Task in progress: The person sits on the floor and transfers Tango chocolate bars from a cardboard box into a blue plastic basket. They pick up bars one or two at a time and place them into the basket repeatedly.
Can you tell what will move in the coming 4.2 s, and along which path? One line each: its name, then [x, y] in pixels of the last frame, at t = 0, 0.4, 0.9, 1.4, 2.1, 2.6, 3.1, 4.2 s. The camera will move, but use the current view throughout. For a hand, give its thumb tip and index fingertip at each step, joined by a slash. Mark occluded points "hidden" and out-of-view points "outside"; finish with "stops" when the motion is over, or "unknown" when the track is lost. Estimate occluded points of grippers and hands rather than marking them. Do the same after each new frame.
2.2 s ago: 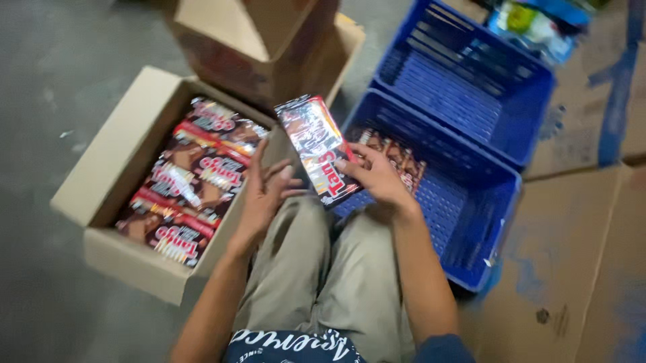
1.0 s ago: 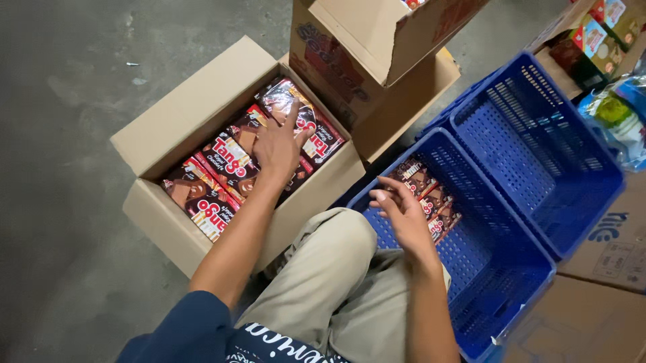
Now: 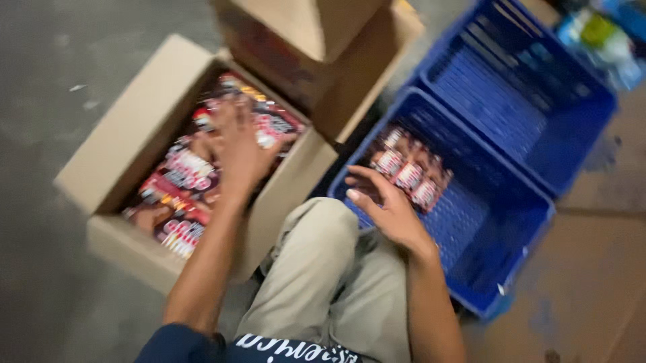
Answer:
Tango chocolate wafer pack: [414, 169] [414, 169] [424, 174] [430, 172] [404, 151] [270, 183] [219, 168] [232, 151]
left hand: [298, 142]/[245, 100] [313, 160]/[298, 111] [312, 156]/[294, 107] [334, 155]/[295, 110] [287, 169]/[280, 146] [265, 192]/[254, 175] [223, 171]/[204, 175] [262, 171]/[216, 131]
right hand: [350, 200]/[349, 173] [424, 200]/[423, 198] [411, 187]/[422, 195] [429, 176]/[426, 181] [418, 163]/[409, 167] [303, 182]/[298, 177] [319, 179]/[310, 176] [318, 177]/[307, 176]

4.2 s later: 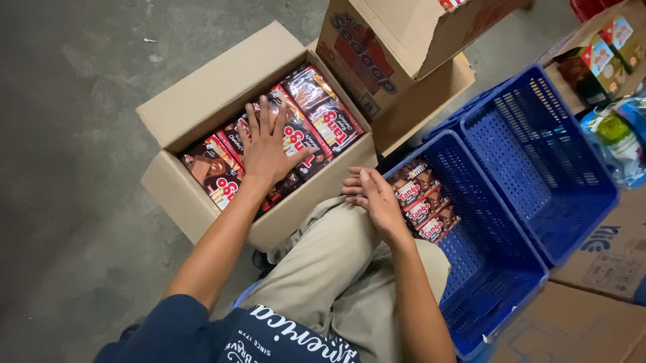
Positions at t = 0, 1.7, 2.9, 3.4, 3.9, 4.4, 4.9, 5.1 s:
Tango chocolate wafer pack: [425, 206] [438, 206] [320, 166] [241, 169] [261, 157] [263, 158] [255, 156] [255, 156]
left hand: [314, 157]/[285, 109] [289, 167]/[300, 149] [327, 188]/[304, 154] [257, 175]/[225, 170] [275, 172]/[240, 174] [289, 180]/[252, 138] [298, 181]/[256, 133] [297, 183]/[258, 134]
right hand: [366, 177]/[353, 174] [418, 193]/[419, 204] [334, 187]/[331, 175] [331, 179]/[325, 170] [331, 180]/[327, 172] [327, 181]/[323, 173] [326, 180]/[323, 172] [337, 184]/[332, 174]

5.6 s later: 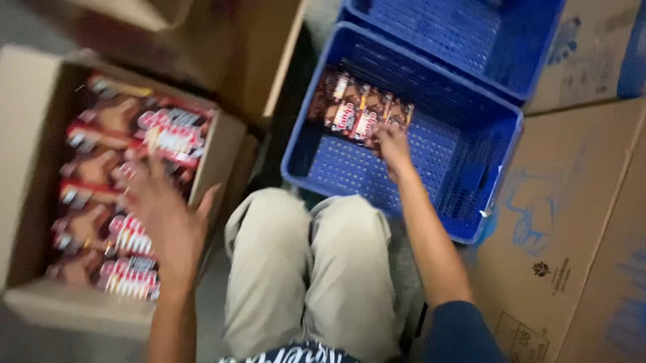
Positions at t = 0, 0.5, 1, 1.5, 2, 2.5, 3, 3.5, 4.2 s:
Tango chocolate wafer pack: [328, 96] [328, 96] [334, 95] [323, 106] [128, 221] [82, 282] [89, 285] [83, 296] [61, 336]
left hand: [217, 191]/[149, 156] [210, 211]/[155, 177] [210, 207]/[160, 171] [194, 210]/[158, 189] [103, 302]/[43, 318] [109, 294]/[73, 293] [95, 304]/[62, 303] [101, 312]/[69, 311] [153, 280]/[112, 269]
right hand: [372, 131]/[367, 129] [332, 109]/[339, 112] [329, 95]/[333, 104] [332, 122]/[333, 100] [147, 228]/[114, 192] [112, 273]/[80, 254] [131, 265]/[104, 253] [133, 294]/[119, 260] [146, 278]/[143, 240]

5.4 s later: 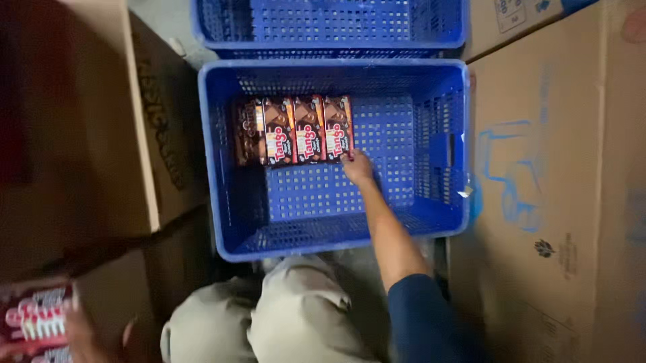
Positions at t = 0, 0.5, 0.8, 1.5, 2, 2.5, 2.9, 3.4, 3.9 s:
Tango chocolate wafer pack: [338, 128] [339, 121] [339, 132] [259, 181] outside outside outside outside outside
right hand: [339, 153]/[345, 158] [333, 134]/[355, 134] [340, 135]/[346, 140] [271, 186]/[267, 180] outside outside [123, 342]/[124, 315] [131, 330]/[132, 307] [133, 331]/[133, 311]

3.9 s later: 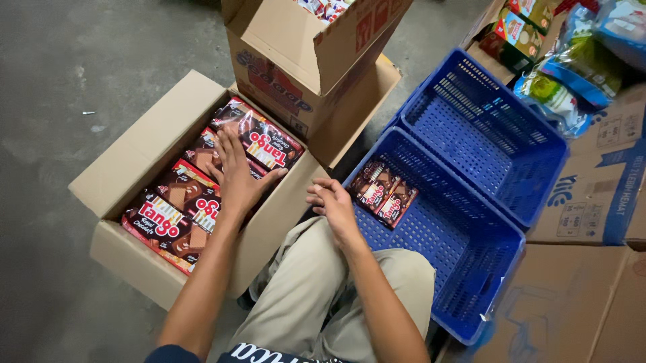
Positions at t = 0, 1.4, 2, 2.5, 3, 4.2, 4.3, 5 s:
Tango chocolate wafer pack: [397, 203] [397, 203] [397, 203] [394, 209] [394, 208] [338, 180] [305, 190] [217, 201]
left hand: [289, 178]/[229, 134] [308, 192]/[302, 149] [295, 196]/[300, 166] [225, 194]/[242, 188] [288, 191]/[292, 167] [275, 203]/[272, 181] [269, 203]/[275, 184] [223, 206]/[207, 200]
right hand: [318, 191]/[316, 185] [428, 215]/[425, 213] [399, 227]/[399, 230] [396, 210]/[403, 224] [402, 208]/[405, 215] [352, 204]/[354, 190] [324, 216]/[326, 200] [291, 221]/[289, 209]

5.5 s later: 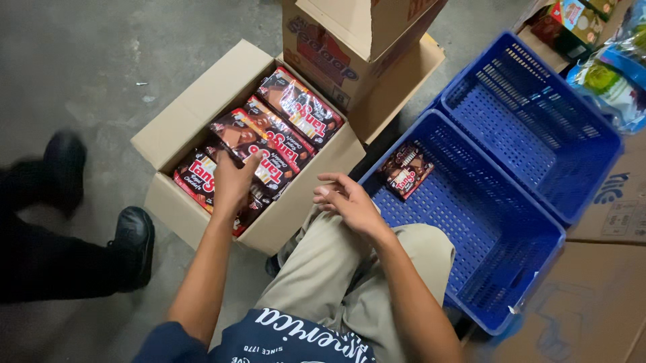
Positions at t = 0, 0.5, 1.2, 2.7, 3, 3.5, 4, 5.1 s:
Tango chocolate wafer pack: [252, 151] [274, 130] [283, 126] [285, 121] [285, 121] [285, 121] [285, 121] hidden
left hand: [264, 159]/[239, 165] [283, 139]/[253, 152] [305, 144]/[263, 105] [326, 126]/[297, 92] [290, 123]/[257, 97] [291, 133]/[262, 104] [310, 136]/[281, 106] [324, 164]/[309, 130]
right hand: [323, 195]/[320, 181] [319, 196]/[318, 182] [319, 199]/[317, 183] [309, 206]/[307, 187] [308, 207]/[305, 189] [307, 206]/[305, 187] [344, 204]/[335, 180] [409, 180]/[416, 196]

